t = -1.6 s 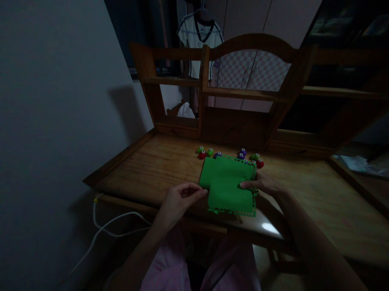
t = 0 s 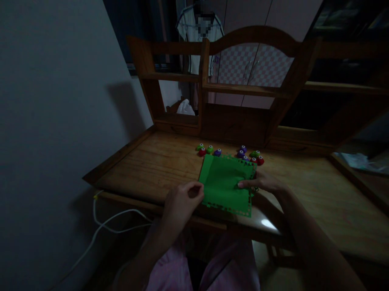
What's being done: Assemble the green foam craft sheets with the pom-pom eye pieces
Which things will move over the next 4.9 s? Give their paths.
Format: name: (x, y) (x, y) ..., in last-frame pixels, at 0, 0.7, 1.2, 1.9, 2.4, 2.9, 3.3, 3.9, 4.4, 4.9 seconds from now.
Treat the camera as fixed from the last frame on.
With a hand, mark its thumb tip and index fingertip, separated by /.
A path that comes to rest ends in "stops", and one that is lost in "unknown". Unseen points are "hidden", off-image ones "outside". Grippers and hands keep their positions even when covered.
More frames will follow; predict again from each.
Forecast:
green craft sheet with perforated edges: (227, 186) (233, 182) (232, 185) (232, 186) (228, 180) (223, 164) (223, 168) stops
left hand: (201, 190)/(203, 187) (179, 168)/(177, 169) (201, 168)/(202, 175) (205, 173)/(205, 175) (216, 175)/(211, 176) (208, 175)/(216, 159) (210, 182)/(210, 180) (213, 184)/(209, 180) (217, 181)/(213, 180) (217, 181)/(213, 180)
right hand: (243, 185)/(234, 174) (244, 183)/(235, 170) (244, 184)/(234, 170) (243, 185)/(234, 171) (241, 181)/(234, 174) (243, 173)/(235, 170) (234, 181)/(229, 166) (230, 183)/(229, 182) stops

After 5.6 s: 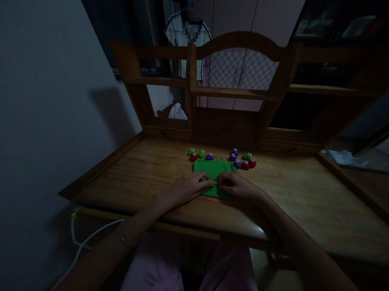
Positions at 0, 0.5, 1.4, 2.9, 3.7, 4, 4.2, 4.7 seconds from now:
left hand: (207, 190)/(216, 184) (200, 193)/(211, 191) (199, 202)/(210, 191) (197, 203)/(207, 193) (210, 203)/(220, 191) (211, 202)/(222, 191) (205, 202)/(216, 192) (185, 201)/(199, 192)
right hand: (222, 188)/(222, 187) (221, 188)/(223, 188) (221, 188)/(222, 188) (229, 189)/(224, 180) (232, 186)/(226, 179) (227, 189)/(224, 181) (228, 190)/(224, 181) (225, 188)/(224, 182)

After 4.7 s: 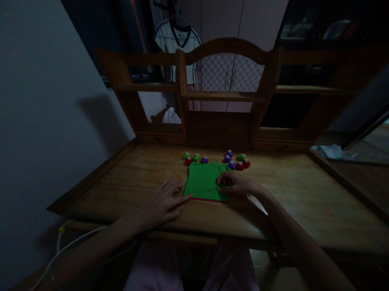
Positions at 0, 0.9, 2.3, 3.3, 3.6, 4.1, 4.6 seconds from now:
left hand: (181, 207)/(194, 196) (181, 208)/(193, 196) (178, 205)/(192, 196) (191, 184)/(195, 178) (190, 191)/(195, 178) stops
right hand: (220, 191)/(219, 184) (222, 192)/(219, 185) (227, 192)/(219, 186) (199, 200)/(197, 188) (197, 199)/(195, 193) (189, 196)/(189, 194) (188, 196)/(189, 193)

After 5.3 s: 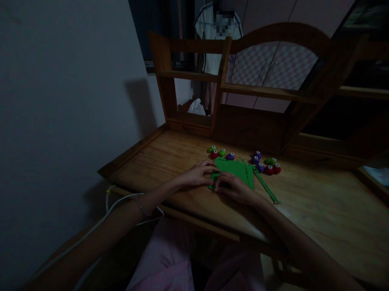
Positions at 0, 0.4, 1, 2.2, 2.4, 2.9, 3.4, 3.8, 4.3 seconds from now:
left hand: (215, 184)/(221, 172) (215, 185)/(221, 172) (215, 184)/(222, 172) (217, 189)/(221, 172) (217, 188)/(221, 172) (222, 202)/(226, 190) (226, 206)/(226, 190) (230, 208)/(230, 193) (231, 207)/(227, 194)
right hand: (217, 190)/(215, 189) (222, 190)/(219, 182) (221, 190)/(219, 189) (229, 194)/(227, 193) (233, 196)/(227, 187) (228, 190)/(226, 187) (236, 197)/(233, 194) (236, 193)/(231, 186) (236, 192)/(233, 190)

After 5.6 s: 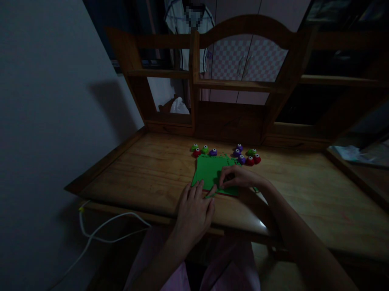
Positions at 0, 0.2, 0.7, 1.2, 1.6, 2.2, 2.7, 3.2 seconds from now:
thin green perforated strip: (215, 191) (217, 194) (220, 192) (225, 194) (227, 193) (229, 190) (234, 193) (244, 175)
left hand: (214, 202)/(216, 188) (214, 202)/(217, 187) (218, 203)/(222, 191) (223, 201)/(224, 190) (227, 204)/(228, 188) (235, 206)/(230, 187) stops
right hand: (223, 188)/(221, 187) (228, 191)/(225, 189) (227, 190)/(223, 185) (229, 189)/(227, 189) (235, 191)/(229, 184) (234, 189)/(232, 187) (244, 192)/(242, 190) (248, 178)/(247, 175)

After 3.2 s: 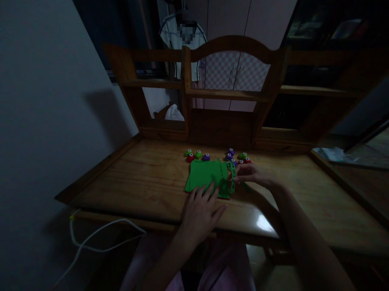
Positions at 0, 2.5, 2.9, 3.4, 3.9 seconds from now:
green craft sheet with perforated edges: (206, 176) (206, 176) (206, 176) (209, 173) (207, 166)
thin green perforated strip: (233, 177) (303, 188) stops
thin green perforated strip: (246, 187) (311, 193) stops
left hand: (225, 208)/(222, 189) (221, 208)/(222, 194) (219, 202)/(218, 191) (182, 181)/(189, 177) (197, 180)/(193, 165)
right hand: (238, 180)/(237, 177) (298, 172)/(306, 167) (254, 154)/(252, 147) (230, 167)/(224, 153) (223, 174)/(220, 168)

